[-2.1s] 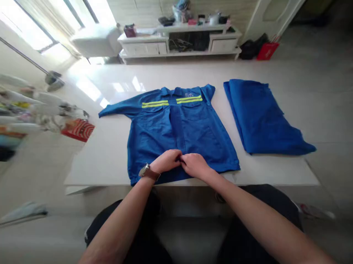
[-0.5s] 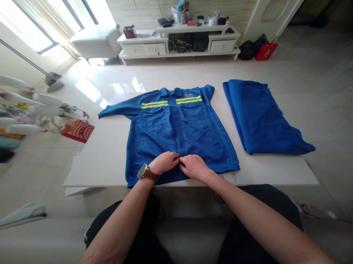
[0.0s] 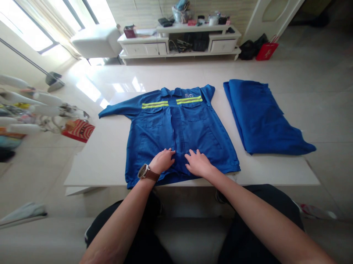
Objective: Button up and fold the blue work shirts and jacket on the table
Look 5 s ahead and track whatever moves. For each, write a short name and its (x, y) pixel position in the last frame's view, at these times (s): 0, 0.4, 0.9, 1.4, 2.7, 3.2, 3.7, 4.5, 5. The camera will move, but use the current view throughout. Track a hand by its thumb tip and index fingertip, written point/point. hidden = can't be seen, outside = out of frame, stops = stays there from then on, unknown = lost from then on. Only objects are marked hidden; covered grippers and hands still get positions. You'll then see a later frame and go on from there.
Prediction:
blue work jacket with yellow reflective stripes: (176, 130) (174, 136) (175, 137) (174, 140) (175, 148) (175, 148) (175, 152) (176, 153) (176, 157)
left hand: (173, 160)/(175, 153) (174, 158)/(174, 152) (180, 183)/(179, 154) (171, 192)/(179, 159) (172, 162)/(174, 153) (173, 165)/(175, 153) (172, 160)/(174, 151) (172, 162)/(175, 152) (173, 164)/(175, 152)
right hand: (186, 164)/(186, 157) (186, 159)/(186, 157) (191, 171)/(185, 157) (189, 178)/(185, 162) (189, 162)/(188, 156) (190, 162)/(187, 153) (191, 161)/(188, 152) (191, 159)/(192, 157) (189, 161)/(190, 163)

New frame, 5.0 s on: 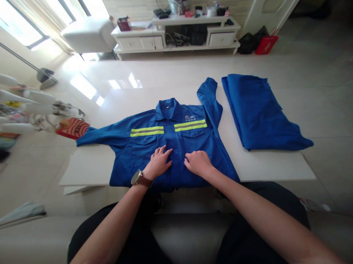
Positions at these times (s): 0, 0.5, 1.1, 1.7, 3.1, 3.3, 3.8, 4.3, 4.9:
left hand: (171, 161)/(173, 149) (170, 162)/(172, 150) (170, 162)/(173, 150) (170, 162)/(173, 150) (172, 164)/(173, 154) (176, 160)/(176, 153) (188, 162)/(191, 160) (194, 163)/(197, 158) (194, 165)/(197, 162)
right hand: (186, 158)/(188, 160) (185, 162)/(182, 154) (185, 163)/(182, 154) (186, 163)/(182, 154) (184, 159)/(184, 157) (182, 157)/(184, 156) (206, 121)/(206, 119) (203, 104)/(206, 98) (234, 113)/(229, 110)

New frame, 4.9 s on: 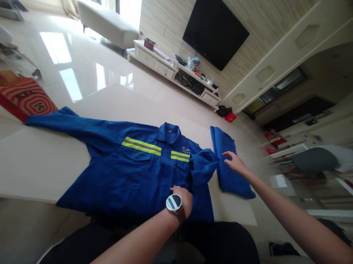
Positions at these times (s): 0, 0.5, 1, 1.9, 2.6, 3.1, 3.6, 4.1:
blue work jacket with yellow reflective stripes: (161, 177) (160, 178) (161, 179) (159, 180) (160, 180) (159, 181) (162, 186) (161, 174)
left hand: (186, 196)/(185, 193) (186, 196)/(186, 196) (184, 200)/(185, 200) (189, 203)/(189, 199) (190, 206)/(190, 199) (186, 201)/(187, 196) (163, 188)/(162, 186) (153, 165)/(153, 153)
right hand: (225, 159)/(221, 156) (206, 198)/(199, 200) unknown

